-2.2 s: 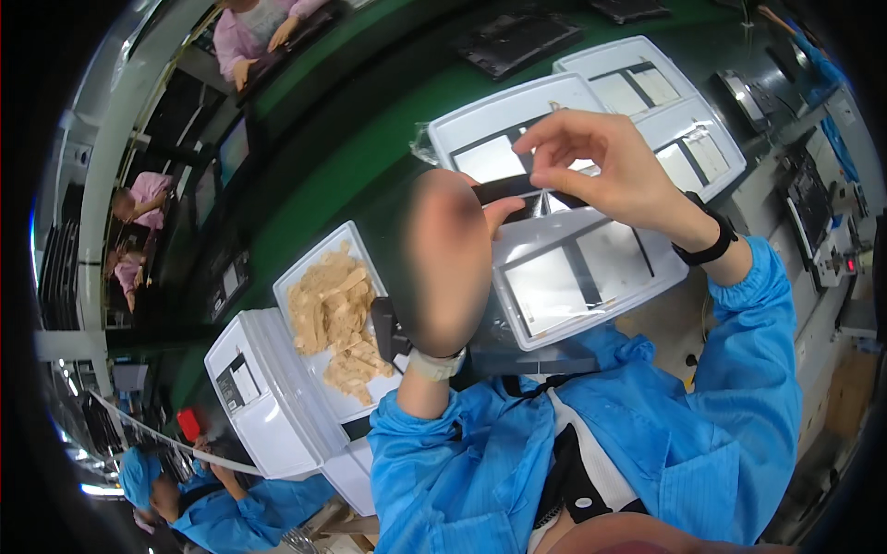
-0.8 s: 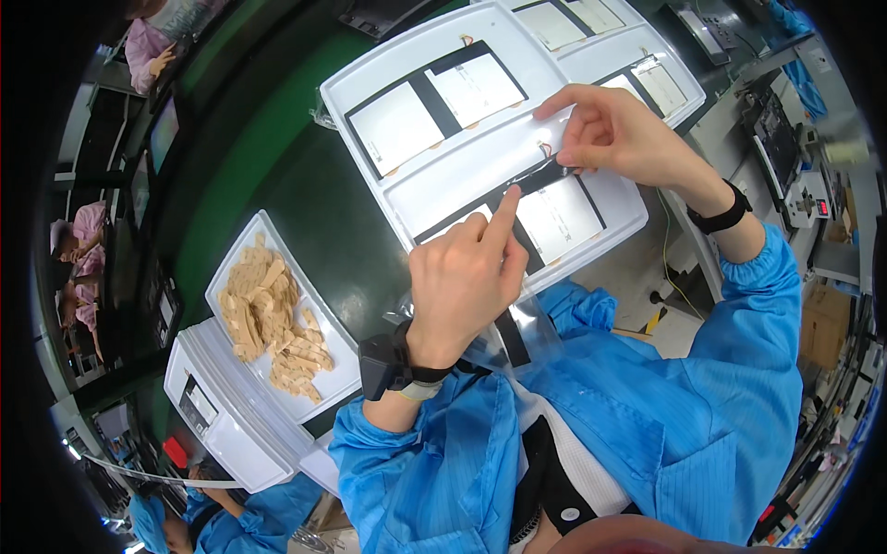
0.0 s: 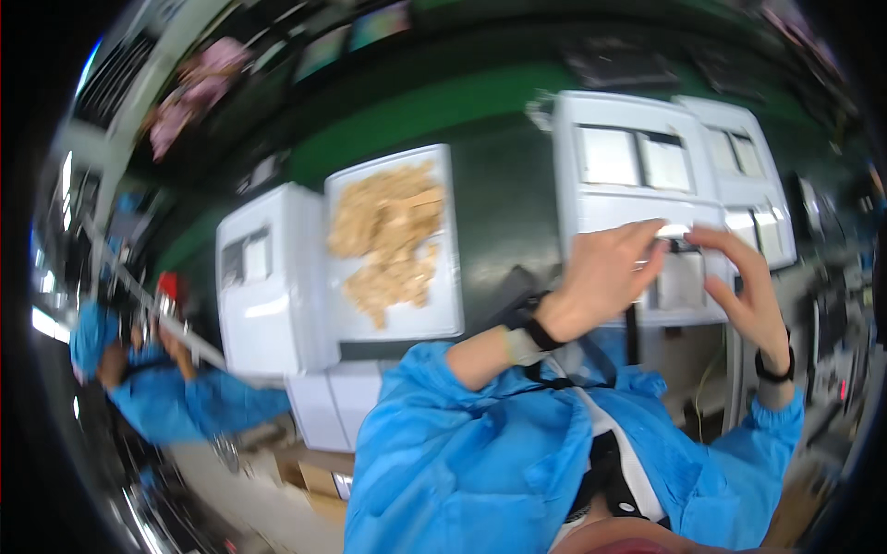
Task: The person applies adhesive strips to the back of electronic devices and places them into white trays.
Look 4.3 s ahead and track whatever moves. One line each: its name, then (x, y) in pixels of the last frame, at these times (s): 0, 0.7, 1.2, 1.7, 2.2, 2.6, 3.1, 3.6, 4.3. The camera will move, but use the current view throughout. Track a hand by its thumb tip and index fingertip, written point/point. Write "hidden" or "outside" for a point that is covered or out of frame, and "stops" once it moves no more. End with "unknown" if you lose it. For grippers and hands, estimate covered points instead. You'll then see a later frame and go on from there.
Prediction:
clear plastic tape liner sheet: (624, 339) (474, 216) (448, 219) (487, 250) stops
flat black and silver battery: (247, 258) (247, 258) (244, 227) (333, 170) (371, 160) (373, 156) (361, 154) (368, 157) (324, 170)
tan backing paper strip: hidden hidden hidden hidden (404, 117) (400, 127) (395, 140) hidden hidden
left hand: (658, 248)/(660, 222) (272, 228)/(261, 204) (251, 232)/(224, 220) (330, 147)/(312, 136) (368, 142)/(358, 133) (373, 142)/(359, 132) (368, 137)/(356, 133) (378, 143)/(354, 138) (302, 156)/(331, 141)
right hand: (700, 282)/(699, 235) (504, 210)/(492, 201) (461, 211)/(430, 217) (443, 188)/(439, 165) (408, 114)/(405, 108) (397, 134)/(398, 128) (410, 136)/(406, 131) (391, 162)/(390, 159) (391, 173)/(388, 167)

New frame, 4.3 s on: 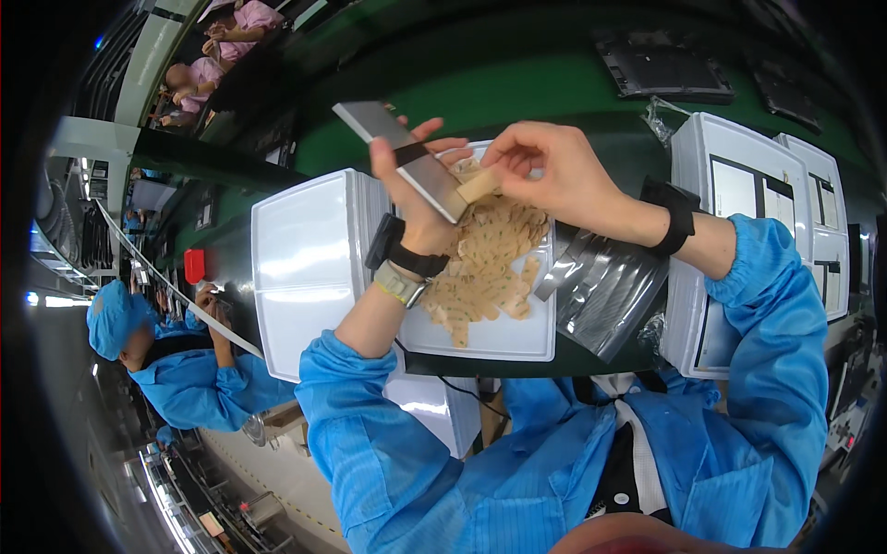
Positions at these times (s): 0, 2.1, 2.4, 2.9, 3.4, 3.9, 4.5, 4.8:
flat black and silver battery: (402, 159) (651, 32) (644, 39) (596, 60) (588, 64) (575, 70) (525, 86) (525, 86)
left hand: (371, 138)/(405, 118) (609, 70)/(605, 34) (596, 68)/(583, 30) (570, 97)/(540, 30) (557, 100)/(535, 37) (557, 98)/(520, 51) (409, 129)/(388, 102) (270, 288)/(259, 274)
right hand: (498, 176)/(493, 167) (675, 31)/(672, 4) (662, 36)/(662, 10) (618, 58)/(610, 31) (623, 92)/(603, 33) (611, 93)/(597, 39) (611, 72)/(600, 56) (567, 90)/(558, 81)

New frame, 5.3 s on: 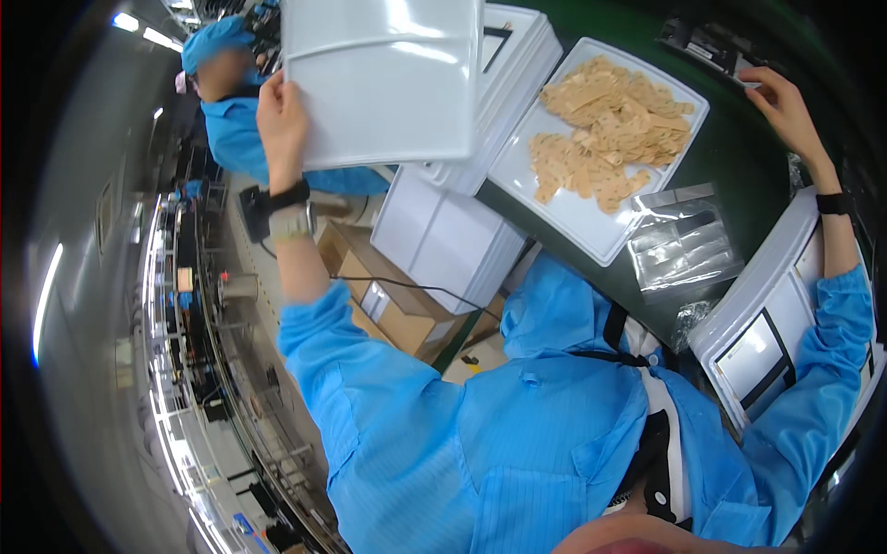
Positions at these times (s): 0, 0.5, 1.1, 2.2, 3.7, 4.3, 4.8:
flat black and silver battery: hidden (461, 47) (461, 47) (461, 47) (629, 42) (651, 67) (653, 63)
white two-compartment plastic tray: (384, 55) (412, 247) (423, 237) (432, 234) (476, 238) stops
left hand: (289, 81)/(290, 78) (406, 284)/(410, 277) (409, 277)/(388, 264) (427, 276)/(404, 265) (644, 20)/outside (658, 40)/(655, 21) (657, 35)/(647, 17)
right hand: (751, 86)/(743, 72) (755, 90)/(747, 77) (753, 91)/(746, 79) (753, 100)/(745, 87) (705, 23)/(694, 11) (713, 52)/(708, 44) (690, 59)/(688, 53)

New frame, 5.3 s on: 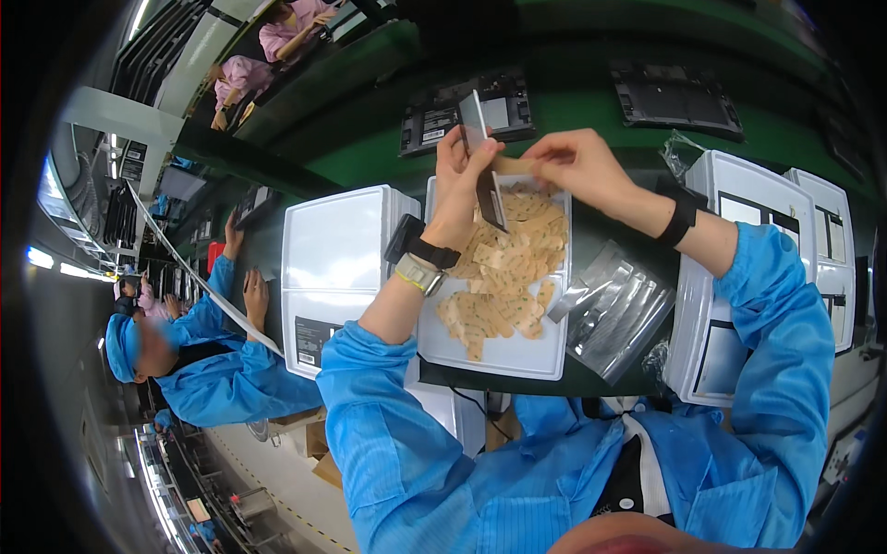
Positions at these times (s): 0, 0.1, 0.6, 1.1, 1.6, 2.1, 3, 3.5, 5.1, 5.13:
flat black and silver battery: (484, 159) (494, 163) (467, 156) (406, 148) (500, 104) (683, 64) (642, 95) (639, 99) (591, 105) (590, 105)
tan backing paper strip: (516, 165) (515, 168) (512, 182) (495, 194) hidden hidden hidden hidden hidden hidden
left hand: (491, 139)/(464, 125) (509, 147)/(470, 126) (465, 130)/(449, 121) (368, 123)/(413, 108) (500, 82)/(492, 67) (652, 82)/(624, 37) (623, 124)/(602, 59) (612, 127)/(591, 66) (573, 136)/(557, 89) (568, 144)/(553, 96)
right hand: (538, 163)/(530, 162) (519, 183)/(512, 177) (526, 175)/(521, 173) (525, 184)/(520, 179) (560, 23)/(540, 59) (701, 46)/(699, 16) (659, 91)/(656, 67) (665, 122)/(654, 71) (645, 122)/(612, 78) (644, 122)/(611, 78)

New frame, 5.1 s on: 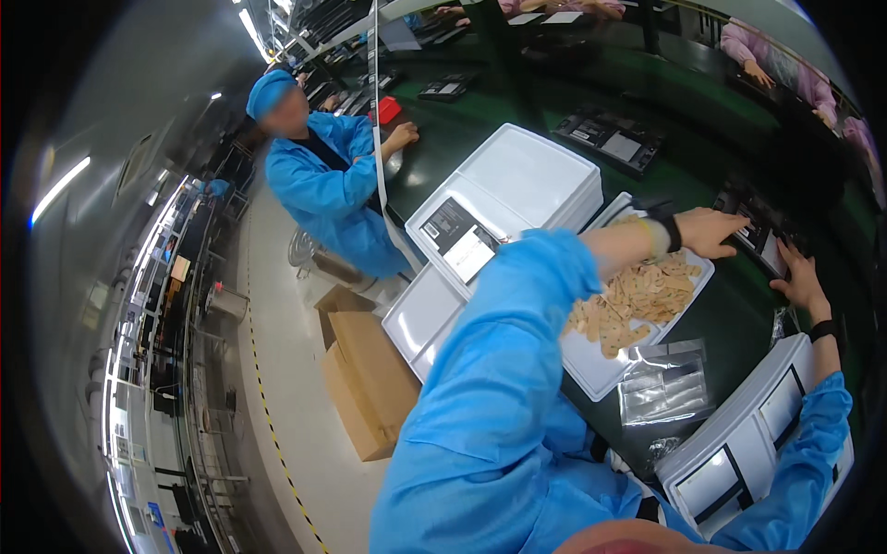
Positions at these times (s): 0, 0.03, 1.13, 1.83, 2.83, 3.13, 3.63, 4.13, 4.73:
flat black and silver battery: (759, 242) (759, 242) (727, 208) stops
flat black and silver battery: (460, 240) (460, 240) (494, 205) (657, 207) (671, 216) (666, 210) (660, 196) (658, 198) (619, 180)
tan backing paper strip: hidden hidden hidden hidden (691, 211) (687, 215) (680, 222) (664, 246) hidden
left hand: (733, 252)/(747, 212) (728, 254)/(741, 214) (490, 209)/(473, 179) (653, 203)/(640, 193) (683, 211)/(680, 197) (677, 200)/(668, 195) (664, 178)/(665, 182) (656, 173)/(661, 183) (603, 144)/(636, 155)
right hand: (779, 288)/(782, 238) (779, 287)/(782, 237) (730, 256)/(727, 233) (709, 205)/(705, 185) (702, 220)/(698, 211) (685, 234)/(682, 227) (698, 234)/(693, 224) (674, 248)/(672, 241) (666, 258)/(662, 252)

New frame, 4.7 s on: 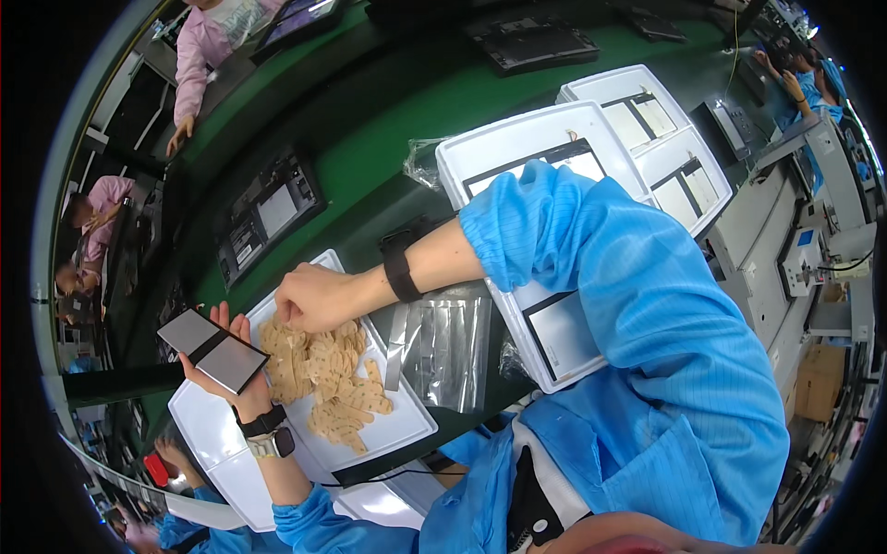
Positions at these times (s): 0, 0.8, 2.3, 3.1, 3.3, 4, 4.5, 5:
flat black and silver battery: (212, 349) (224, 338) (236, 333) (243, 326) (246, 323) (254, 321) (266, 257) (351, 105)
black tablet housing: (651, 24) (651, 24) (651, 24) (651, 24) (651, 24) (482, 63) (423, 103) (423, 103)
left hand: (181, 348)/(201, 302) (191, 332)/(224, 287) (205, 322)/(244, 283) (210, 318)/(250, 285) (213, 316)/(253, 283) (224, 312)/(262, 281) (289, 254)/(236, 219) (364, 137)/(321, 61)
right hand: (298, 317)/(293, 317) (294, 307)/(291, 305) (385, 191)/(366, 183) (533, 172)/(519, 176) (500, 131)/(499, 140) (518, 61)/(537, 41) (361, 70)/(376, 59) (370, 60)/(353, 34)

